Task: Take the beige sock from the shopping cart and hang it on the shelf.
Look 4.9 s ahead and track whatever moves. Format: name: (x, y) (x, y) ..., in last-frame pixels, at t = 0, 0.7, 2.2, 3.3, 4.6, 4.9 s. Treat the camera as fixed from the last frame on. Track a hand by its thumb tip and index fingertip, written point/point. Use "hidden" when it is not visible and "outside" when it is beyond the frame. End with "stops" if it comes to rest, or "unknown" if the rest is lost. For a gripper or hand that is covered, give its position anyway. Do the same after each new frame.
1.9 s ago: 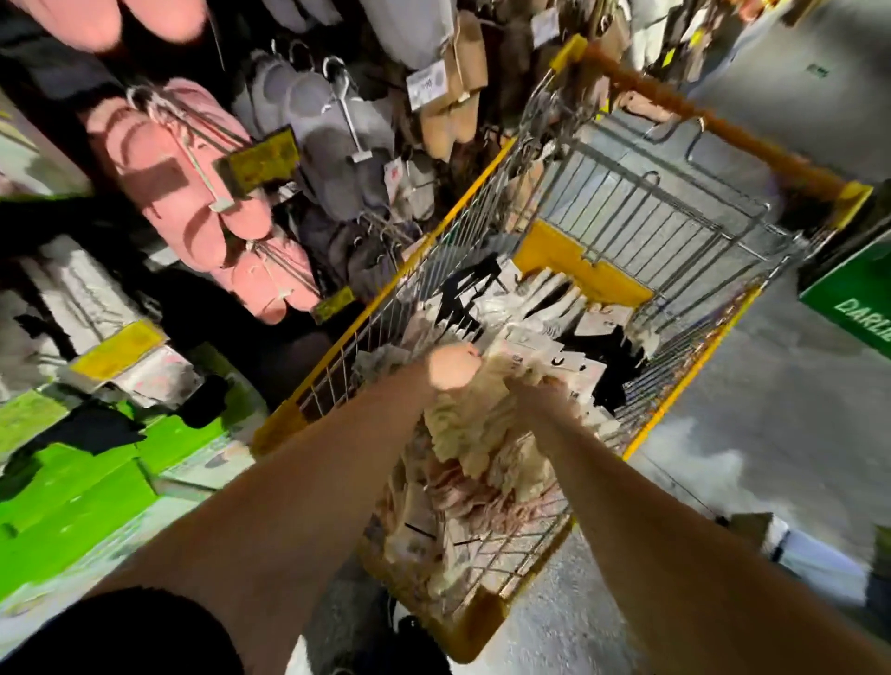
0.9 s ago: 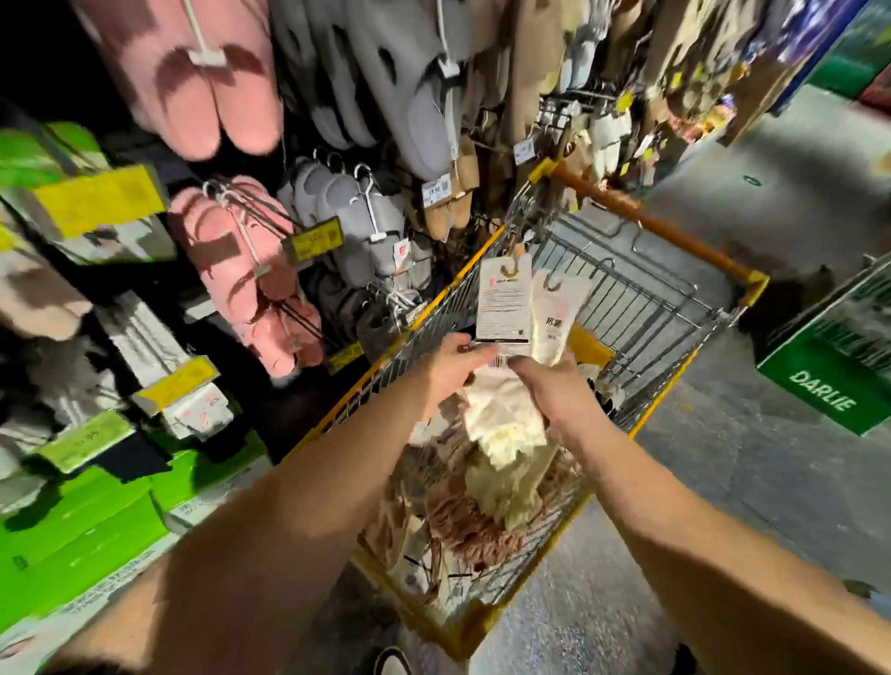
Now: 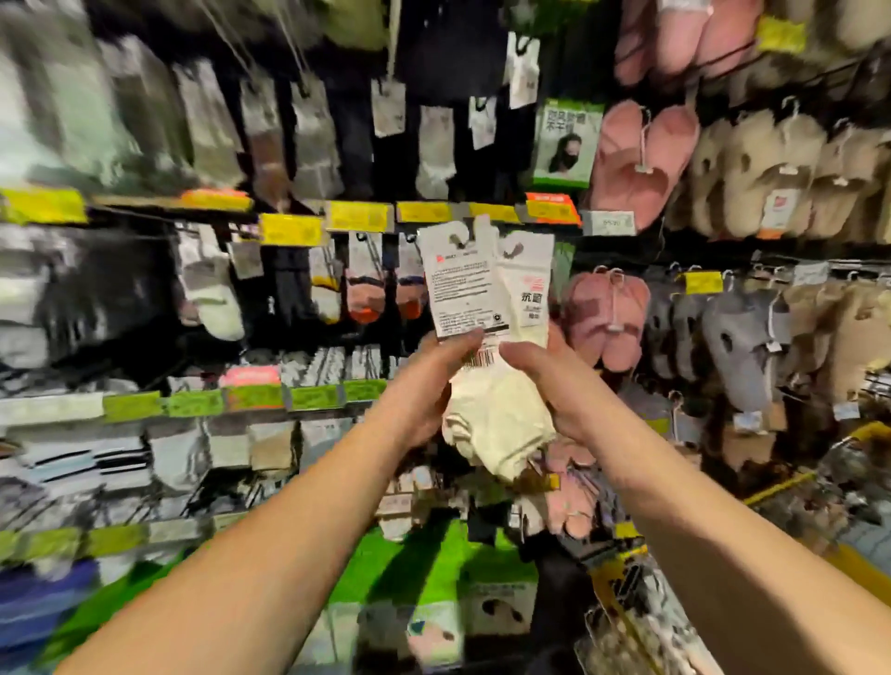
beige sock pair with card: (483, 362) (214, 232) (168, 153) (121, 85) (144, 106) (54, 37)
beige sock pair with card: (526, 320) hidden (36, 137) outside (35, 137) (56, 142)
left hand: (486, 345)/(483, 329) (143, 183)/(220, 197) outside outside outside/(7, 67) (6, 73)/(41, 81)
right hand: (494, 362)/(502, 322) (217, 216)/(229, 192) (157, 117)/(143, 98) (111, 21)/(94, 20) (148, 71)/(171, 78) (24, 57)/(45, 73)

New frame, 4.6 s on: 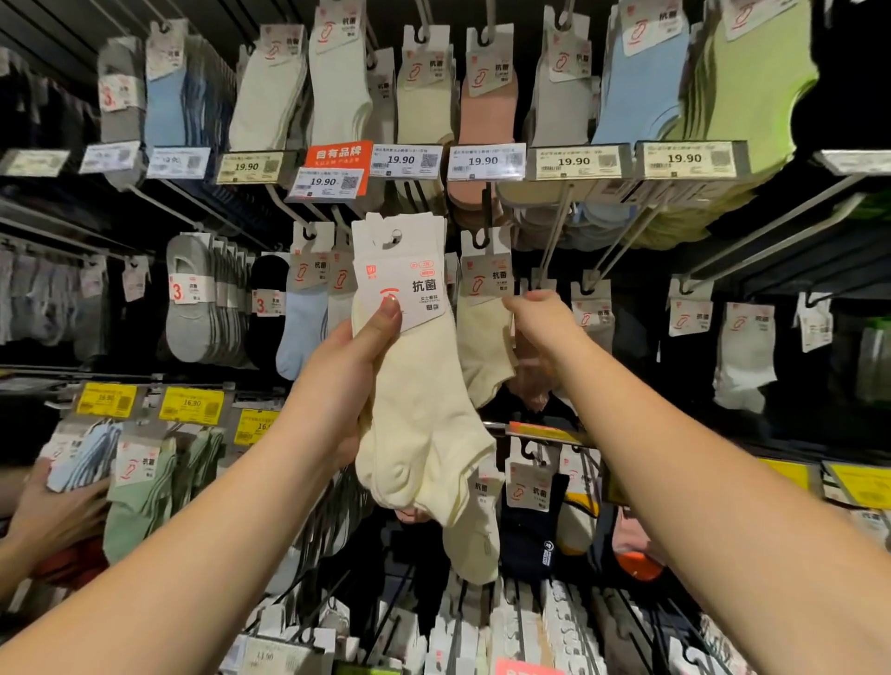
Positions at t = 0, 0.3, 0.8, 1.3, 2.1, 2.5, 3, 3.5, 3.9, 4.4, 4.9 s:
beige sock pair with card: (484, 323) (492, 280) hidden hidden hidden hidden hidden hidden hidden hidden hidden
beige sock pair with card: (418, 376) (442, 385) (467, 389) (511, 379) (491, 314) (482, 317) (489, 332) hidden hidden hidden hidden
beige sock pair with card: hidden hidden hidden (419, 378) (417, 355) (429, 356) (436, 375) (471, 379) (506, 342) (484, 307) (480, 319)
beige sock pair with card: hidden hidden hidden hidden hidden hidden hidden (416, 305) (399, 346) (405, 343) (410, 350)
left hand: (396, 302)/(414, 304) (423, 315)/(438, 316) (462, 322)/(446, 320) (408, 308)/(413, 322) (388, 298)/(408, 301) (399, 296)/(417, 301) (412, 314)/(427, 315) (448, 319)/(441, 320) (374, 292)/(381, 310) (378, 291)/(386, 300) (379, 304)/(395, 306)
right hand: (502, 291)/(510, 293) (461, 303)/(460, 314) (467, 331)/(487, 318) (520, 318)/(511, 305) (494, 243)/(491, 256) (482, 257)/(506, 275) (500, 277)/(490, 307) (477, 315)/(473, 313) (516, 281)/(509, 282) (486, 242)/(487, 253) (489, 270)/(509, 288)

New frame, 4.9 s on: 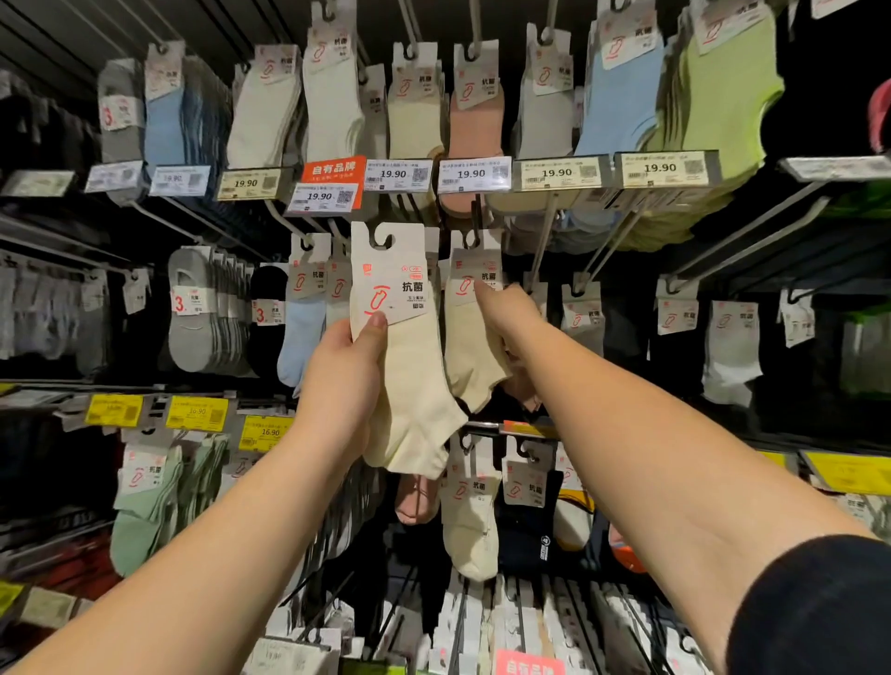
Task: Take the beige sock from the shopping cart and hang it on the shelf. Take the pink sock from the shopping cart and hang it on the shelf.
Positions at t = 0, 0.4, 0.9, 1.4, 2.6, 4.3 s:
beige sock pair with card: (406, 355) (411, 360) (474, 344) (476, 310) (469, 337) (469, 337)
left hand: (375, 313)/(390, 313) (383, 317)/(395, 320) (452, 298)/(461, 303) (453, 272)/(453, 283) (696, 661)/outside unknown
right hand: (480, 276)/(501, 292) (491, 286)/(504, 300) (489, 288)/(478, 308) (488, 256)/(486, 285) outside unknown

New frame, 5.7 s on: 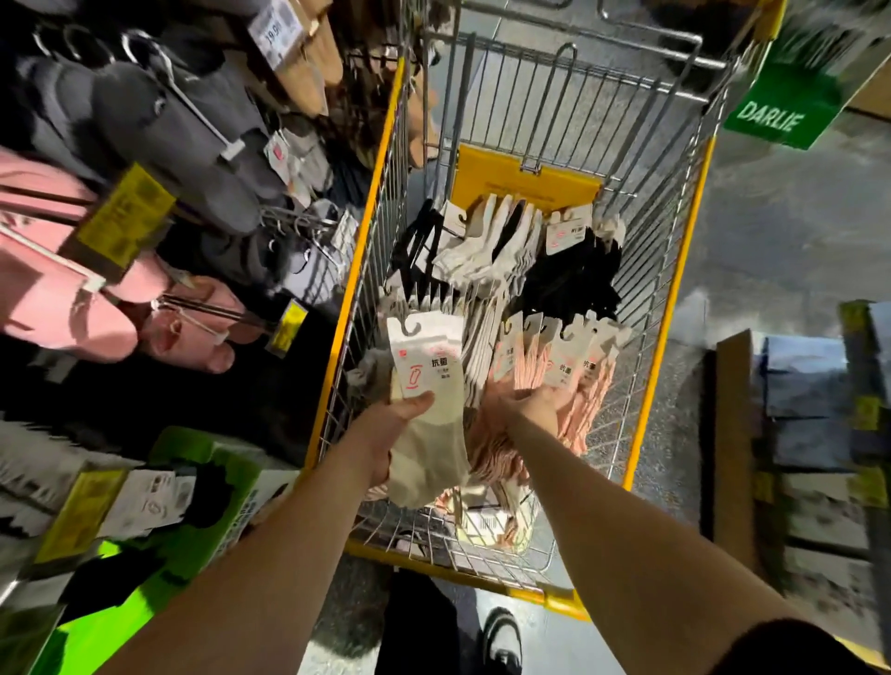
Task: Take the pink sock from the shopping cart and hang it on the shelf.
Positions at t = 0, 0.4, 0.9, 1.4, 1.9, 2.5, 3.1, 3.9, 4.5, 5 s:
beige sock pair with card: (427, 411) (425, 389) hidden hidden hidden hidden hidden hidden hidden hidden
pink sock pair with card: (512, 397) (519, 371) outside hidden hidden hidden hidden hidden hidden hidden
left hand: (437, 398)/(441, 407) (431, 379)/(445, 378) unknown
right hand: (498, 396)/(528, 393) (514, 387)/(526, 379) unknown

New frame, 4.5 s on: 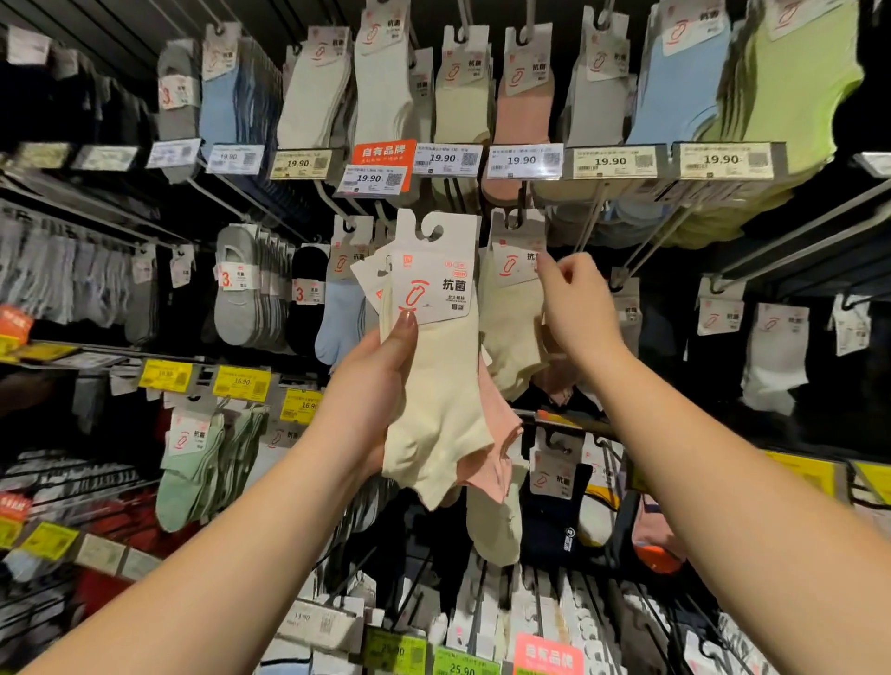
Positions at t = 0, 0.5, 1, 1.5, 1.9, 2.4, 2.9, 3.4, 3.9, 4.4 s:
beige sock pair with card: (436, 362) (483, 371) (567, 335) (537, 296) (516, 305) (515, 308) (562, 282) stops
pink sock pair with card: (493, 431) (523, 460) (442, 386) (440, 376) (444, 374) (445, 376) (514, 387) (570, 395) (586, 389) (610, 333)
left hand: (412, 315)/(433, 312) (450, 319)/(473, 319) (418, 343)/(421, 334) (421, 341)/(425, 330) (422, 333)/(427, 321) (423, 338)/(429, 328) (500, 348)/(490, 343) (564, 366)/(537, 345) (564, 327)/(562, 326) (489, 288)/(497, 296)
right hand: (542, 249)/(545, 280) (470, 322)/(474, 315) (575, 284)/(557, 275) (544, 236)/(537, 240) (524, 248)/(525, 259) (523, 255)/(543, 271) (535, 292)/(524, 307) (585, 332)/(581, 335) (607, 312)/(592, 318) (624, 255)/(616, 264)

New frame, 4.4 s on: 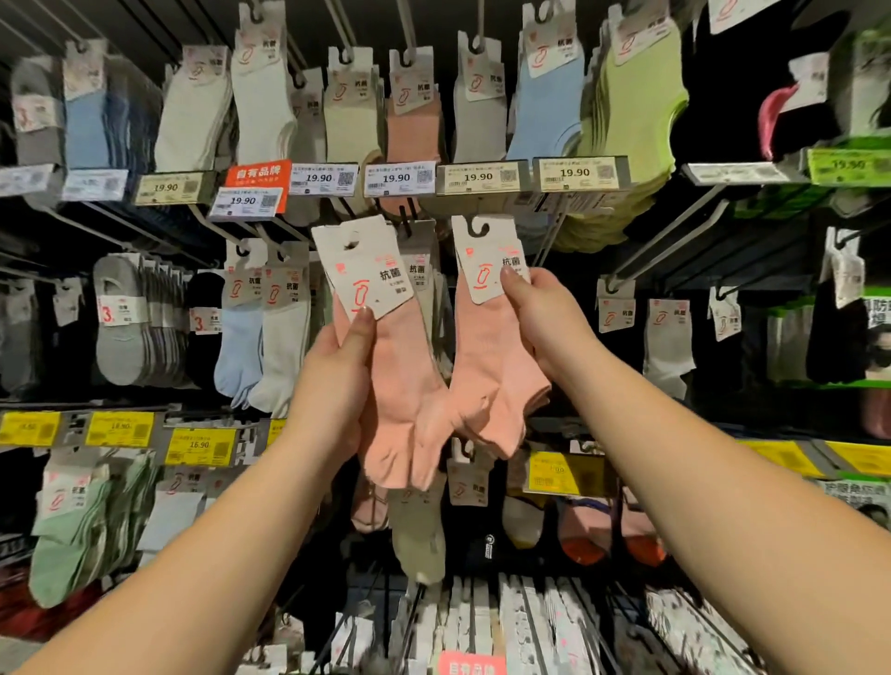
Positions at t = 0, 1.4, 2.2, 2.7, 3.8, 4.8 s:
pink sock pair with card: (491, 341) (488, 300) (488, 300) hidden hidden hidden
pink sock pair with card: (393, 359) (430, 393) (448, 403) (480, 352) (483, 327) hidden
pink sock pair with card: hidden hidden hidden (381, 357) (411, 358) (477, 353)
left hand: (366, 307)/(376, 314) (406, 333)/(421, 333) (424, 335)/(425, 338) (347, 313)/(365, 320) (379, 308)/(396, 313) (449, 316)/(459, 324)
right hand: (500, 265)/(497, 274) (457, 325)/(455, 345) (448, 336)/(459, 338) (490, 289)/(492, 290) (493, 269)/(501, 279) (481, 291)/(471, 294)

